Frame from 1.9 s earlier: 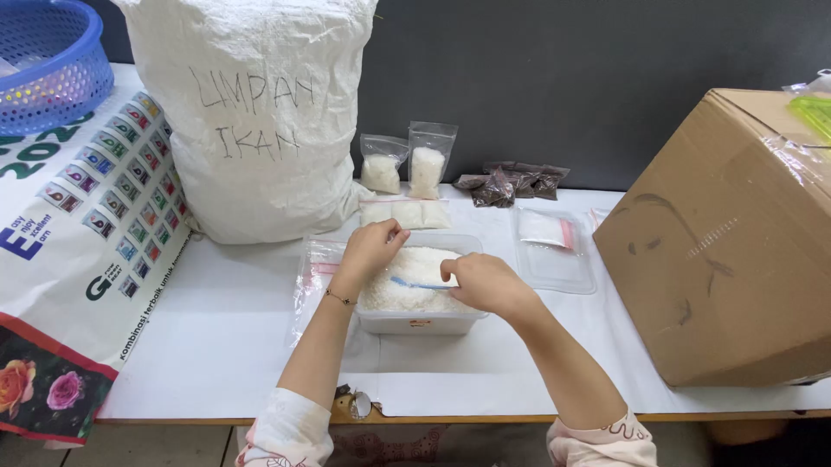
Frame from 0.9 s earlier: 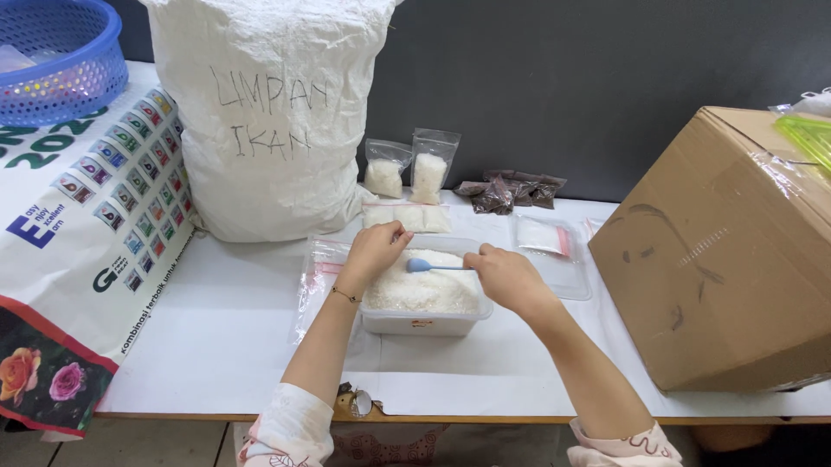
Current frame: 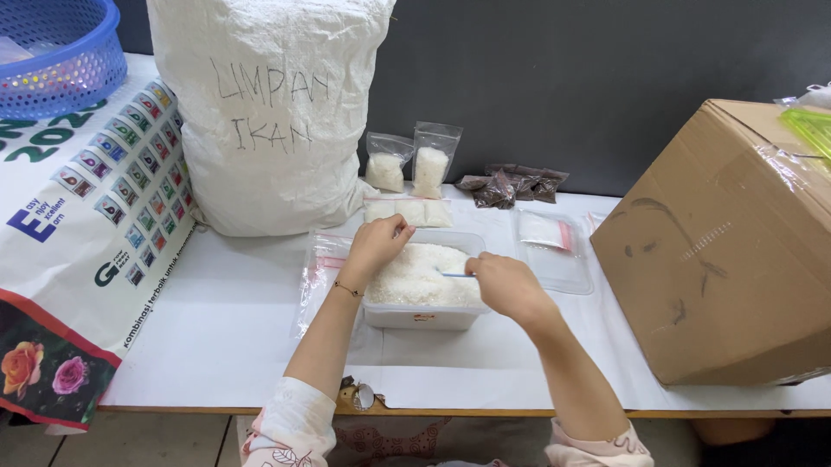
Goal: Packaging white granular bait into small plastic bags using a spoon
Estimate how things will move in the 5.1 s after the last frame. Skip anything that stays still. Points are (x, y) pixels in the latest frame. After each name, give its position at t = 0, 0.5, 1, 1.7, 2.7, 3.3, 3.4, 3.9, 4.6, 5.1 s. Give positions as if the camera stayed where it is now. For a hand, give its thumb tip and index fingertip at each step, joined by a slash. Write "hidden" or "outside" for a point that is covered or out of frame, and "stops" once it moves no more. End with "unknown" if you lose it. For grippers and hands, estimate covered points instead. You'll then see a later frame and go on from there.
blue plastic spoon: (465, 275) (473, 268) (472, 275) (494, 259) (479, 279) (449, 285) (456, 281) (490, 279) (462, 283) (496, 272)
right hand: (486, 278)/(474, 278) (503, 273)/(485, 269) (499, 275)/(487, 277) (520, 265)/(512, 267) (501, 285)/(493, 285) (476, 293)/(465, 292) (482, 287)/(473, 289) (520, 288)/(509, 286) (486, 288)/(476, 287) (522, 279)/(511, 278)

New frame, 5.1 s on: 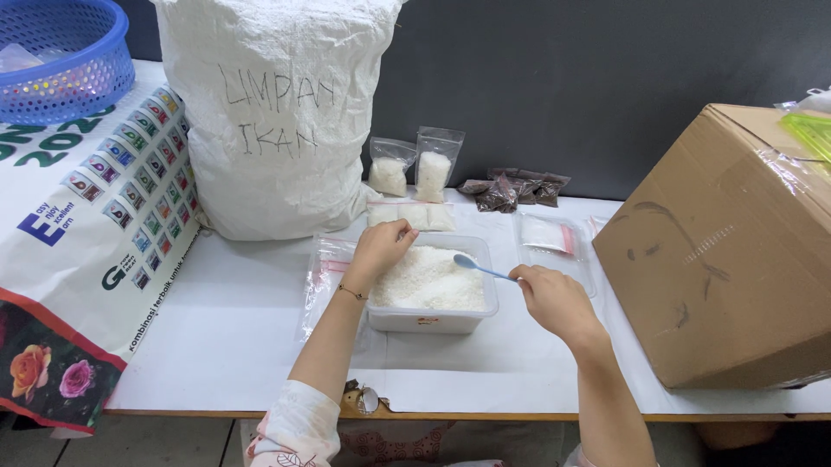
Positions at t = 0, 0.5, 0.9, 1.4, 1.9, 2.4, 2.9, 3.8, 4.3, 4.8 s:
blue plastic spoon: (500, 275) (448, 271) (461, 294) (495, 273) (442, 273) (470, 269) (445, 273) (467, 266) stops
small clear zip bag: hidden hidden hidden hidden hidden hidden hidden (345, 232) (362, 193) (415, 221)
left hand: (415, 231)/(410, 239) (415, 213)/(407, 231) (415, 212)/(408, 233) (386, 204)/(401, 207) (324, 247)/(314, 238) (364, 270)/(325, 248) (360, 280)/(326, 234) (353, 269)/(320, 222) (353, 272)/(319, 227) (411, 222)/(400, 228)
right hand: (526, 283)/(514, 282) (464, 275)/(454, 273) (491, 300)/(476, 300) (521, 278)/(510, 277) (460, 272)/(447, 274) (498, 271)/(486, 275) (460, 274)/(452, 275) (359, 208)/(352, 202) (377, 191)/(377, 189) (430, 229)/(432, 233)

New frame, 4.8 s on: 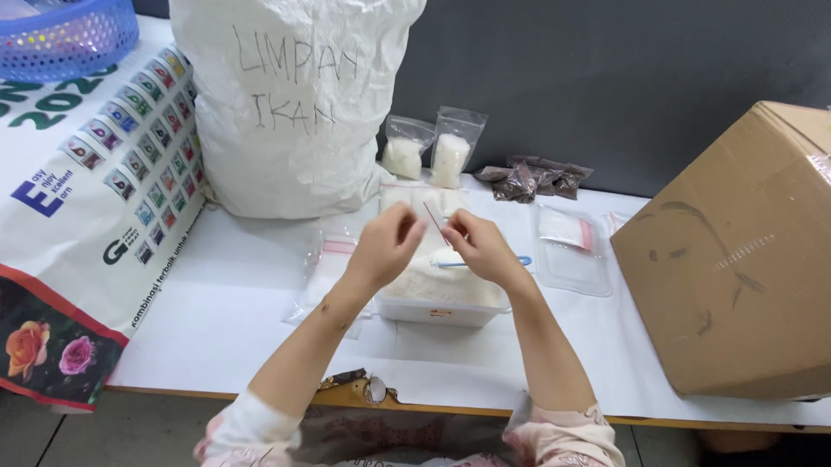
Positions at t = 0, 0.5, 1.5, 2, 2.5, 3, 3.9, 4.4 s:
small clear zip bag: (430, 223) (434, 218) (435, 246) (434, 240) (438, 242) (437, 245) (436, 235) (429, 232)
left hand: (426, 225)/(415, 230) (435, 222)/(428, 229) (439, 239)/(433, 245) (437, 234)/(428, 242) (435, 242)/(433, 227) (435, 242)/(430, 220) (452, 269)/(433, 194) (445, 250)/(423, 199)
right hand: (445, 231)/(447, 236) (439, 238)/(441, 237) (439, 252)/(441, 249) (434, 254)/(442, 246) (440, 253)/(441, 252) (440, 250)/(443, 251) (445, 247)/(443, 240) (443, 234)/(442, 220)

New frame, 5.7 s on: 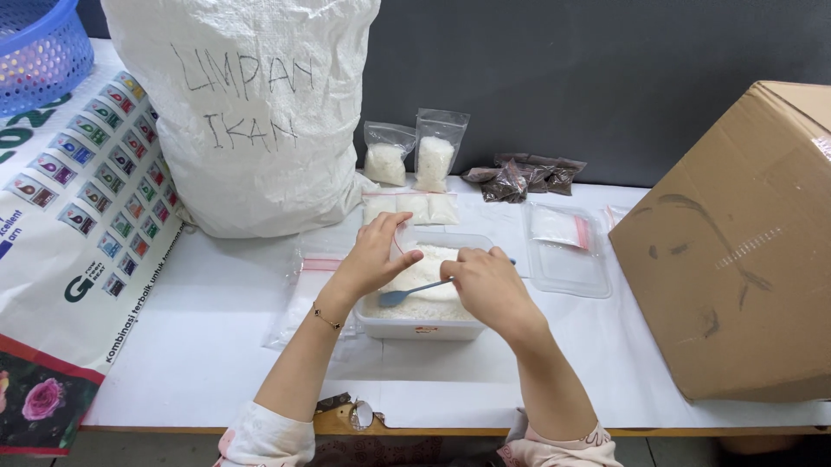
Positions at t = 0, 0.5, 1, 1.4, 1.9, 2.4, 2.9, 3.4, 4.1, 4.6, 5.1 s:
blue plastic spoon: (441, 283) (451, 292) (462, 280) (457, 279) (480, 274) (472, 270) (468, 254) (464, 272) (463, 273) (512, 253) (469, 263)
left hand: (425, 252)/(413, 214) (428, 266)/(414, 217) (423, 266)/(409, 205) (426, 263)/(409, 204) (426, 268)/(412, 211) (426, 266)/(409, 208) (423, 275)/(410, 211) stops
right hand: (458, 280)/(448, 283) (466, 290)/(460, 293) (480, 280)/(472, 281) (473, 277)/(467, 279) (495, 273)/(490, 276) (489, 268)/(481, 272) (479, 252)/(471, 253) (478, 269)/(472, 273) (479, 268)/(471, 270) (525, 253)/(519, 255) (476, 260)/(470, 264)

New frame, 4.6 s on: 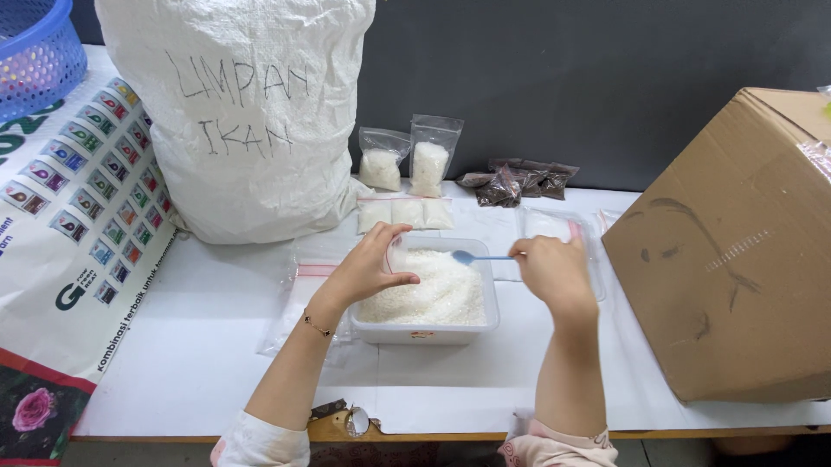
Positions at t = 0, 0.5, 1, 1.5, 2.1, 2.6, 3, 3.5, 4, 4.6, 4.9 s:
blue plastic spoon: (506, 258) (463, 268) (490, 278) (433, 294) (492, 262) (466, 258) (488, 257) (467, 262) (451, 252) stops
small clear zip bag: (393, 256) (396, 255) (395, 253) (394, 253) (393, 254) (394, 254) (399, 261) (405, 270) (403, 259) stops
left hand: (418, 287)/(411, 229) (420, 283)/(411, 225) (420, 280)/(409, 226) (419, 280)/(409, 226) (419, 282)/(410, 227) (418, 282)/(410, 227) (420, 292)/(413, 231) (422, 300)/(418, 245) (419, 292)/(412, 225) (424, 294)/(419, 229) (421, 291)/(414, 232)
right hand: (519, 257)/(513, 260) (471, 265)/(465, 269) (511, 275)/(504, 278) (442, 290)/(438, 294) (507, 261)/(502, 263) (473, 257)/(467, 260) (503, 256)/(495, 257) (479, 261)/(474, 263) (463, 255)/(460, 255) stops

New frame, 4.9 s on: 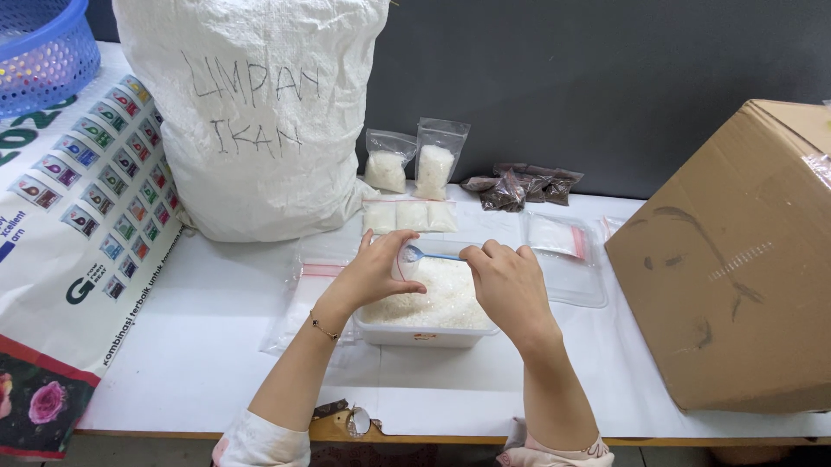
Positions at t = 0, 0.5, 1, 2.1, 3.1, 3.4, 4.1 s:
blue plastic spoon: (460, 259) (462, 260) (466, 257) (470, 251) (439, 300) (443, 292) (519, 246)
small clear zip bag: (408, 263) (408, 263) (405, 263) (405, 259) (396, 249) (391, 246) (403, 245)
left hand: (425, 294)/(420, 235) (426, 293)/(419, 234) (426, 293)/(418, 234) (425, 286)/(411, 233) (419, 275)/(401, 219) (420, 269)/(394, 211) (419, 262)/(402, 211)
right hand: (471, 259)/(468, 262) (472, 261)/(470, 262) (482, 259)/(476, 260) (489, 255)/(477, 254) (427, 304)/(423, 307) (425, 302)/(422, 296) (502, 254)/(497, 251)

